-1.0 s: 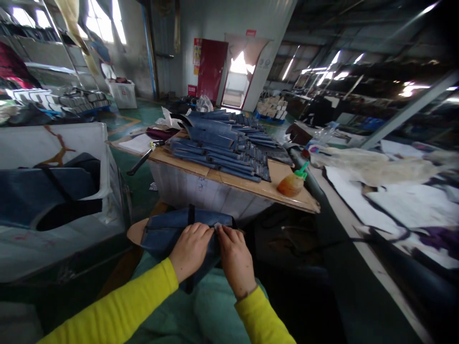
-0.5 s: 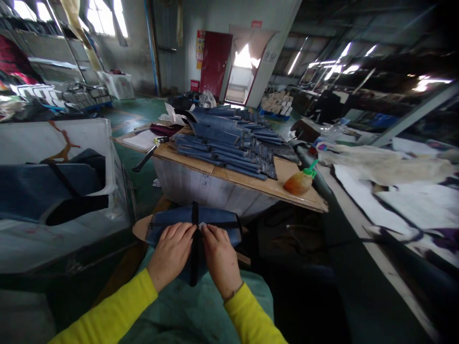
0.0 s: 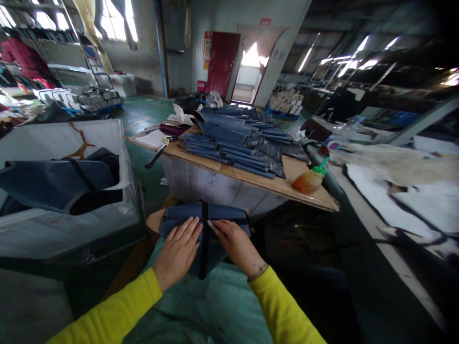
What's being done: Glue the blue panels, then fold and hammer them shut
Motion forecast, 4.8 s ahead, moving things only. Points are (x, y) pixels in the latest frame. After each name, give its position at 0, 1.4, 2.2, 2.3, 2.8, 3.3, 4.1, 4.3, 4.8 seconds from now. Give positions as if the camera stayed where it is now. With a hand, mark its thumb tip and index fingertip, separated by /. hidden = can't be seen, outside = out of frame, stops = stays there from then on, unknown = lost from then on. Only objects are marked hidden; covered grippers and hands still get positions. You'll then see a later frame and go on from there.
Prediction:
left hand: (196, 243)/(203, 225) (200, 232)/(207, 226) (202, 232)/(208, 224) (203, 233)/(210, 224) (193, 232)/(200, 223) (176, 229)/(184, 221) (164, 229)/(174, 216) (166, 229)/(177, 220) (209, 232)/(215, 220)
right hand: (217, 229)/(209, 222) (213, 228)/(206, 229) (219, 228)/(208, 215) (226, 230)/(216, 215) (216, 229)/(209, 218) (193, 228)/(184, 216) (180, 227)/(172, 215) (205, 231)/(195, 217) (246, 235)/(237, 220)

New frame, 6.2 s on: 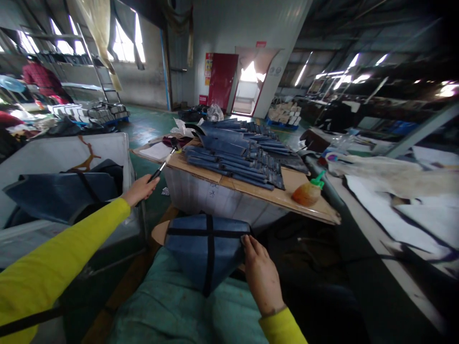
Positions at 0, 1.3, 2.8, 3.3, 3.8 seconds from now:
black-handled hammer: (161, 169) (182, 254) (162, 240) (156, 202) (168, 162)
left hand: (160, 180)/(157, 187) (159, 276)/(166, 263) (135, 276)/(143, 263) (144, 220)/(146, 213) (167, 173)/(170, 167)
right hand: (253, 258)/(243, 237) (246, 266)/(237, 244) (244, 267)/(236, 247) (240, 264)/(235, 246) (251, 262)/(244, 240)

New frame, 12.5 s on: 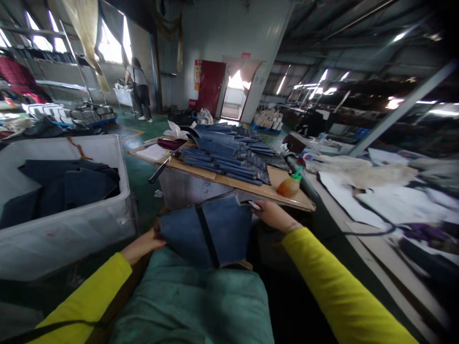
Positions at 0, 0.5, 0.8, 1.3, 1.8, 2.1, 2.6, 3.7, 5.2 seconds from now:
blue panel with black tape: (206, 232) (206, 233) (206, 243) (205, 233) stops
small silver snips: (253, 204) (248, 204) (249, 231) (256, 248) (251, 226) (252, 228) (259, 235) hidden hidden
left hand: (168, 245)/(173, 230) (152, 216)/(154, 213) (167, 220)/(172, 216) (160, 213)/(160, 206) (232, 229)/(240, 220) (233, 233)/(240, 224) (240, 228)/(243, 228) (229, 234)/(232, 228) (201, 234)/(204, 228)
right hand: (251, 210)/(248, 212) (245, 203)/(239, 198) (247, 230)/(241, 221) (250, 246)/(247, 234) (246, 224)/(242, 217) (247, 227)/(242, 221) (253, 232)/(247, 226) (241, 234)/(233, 225) (213, 233)/(206, 228)

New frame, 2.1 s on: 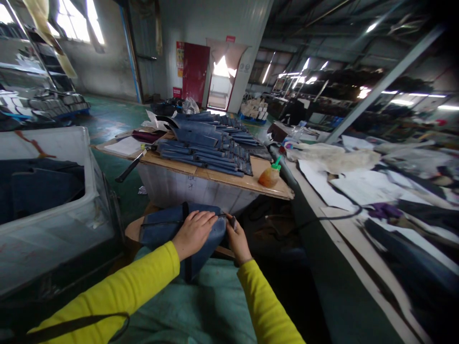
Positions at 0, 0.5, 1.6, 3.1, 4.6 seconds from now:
small silver snips: (232, 222) (239, 229) hidden hidden hidden
left hand: (211, 229)/(219, 220) (218, 224)/(222, 222) (207, 231)/(211, 224) (176, 234)/(180, 227) (159, 238)/(168, 227)
right hand: (227, 221)/(223, 214) (232, 226)/(227, 220) (220, 230)/(212, 220) (190, 232)/(182, 227) (177, 234)/(167, 222)

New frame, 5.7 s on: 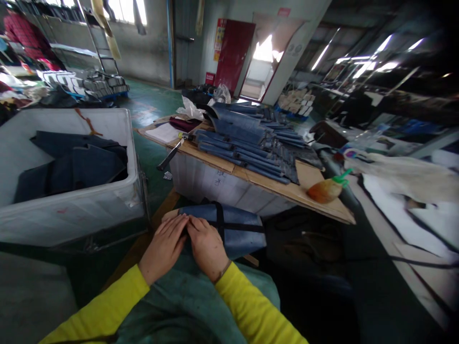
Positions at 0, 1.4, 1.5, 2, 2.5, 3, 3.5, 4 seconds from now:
blue panel with black tape: (219, 230) (220, 237) stops
black-handled hammer: (172, 153) (177, 149) (172, 156) (157, 229) (188, 248) (201, 242) (205, 237) (219, 236)
left hand: (183, 237)/(189, 220) (178, 161)/(173, 162) (172, 165)/(168, 170) (128, 267)/(133, 261) (157, 270)/(164, 258) (167, 267)/(173, 249) (179, 256)/(183, 242) (193, 256)/(194, 241)
right hand: (192, 234)/(184, 220) (264, 242)/(253, 225) (264, 242)/(254, 226) (262, 244)/(254, 227) (266, 254)/(256, 235) (266, 257)/(258, 237) (266, 260)/(259, 240) (266, 262)/(259, 241)

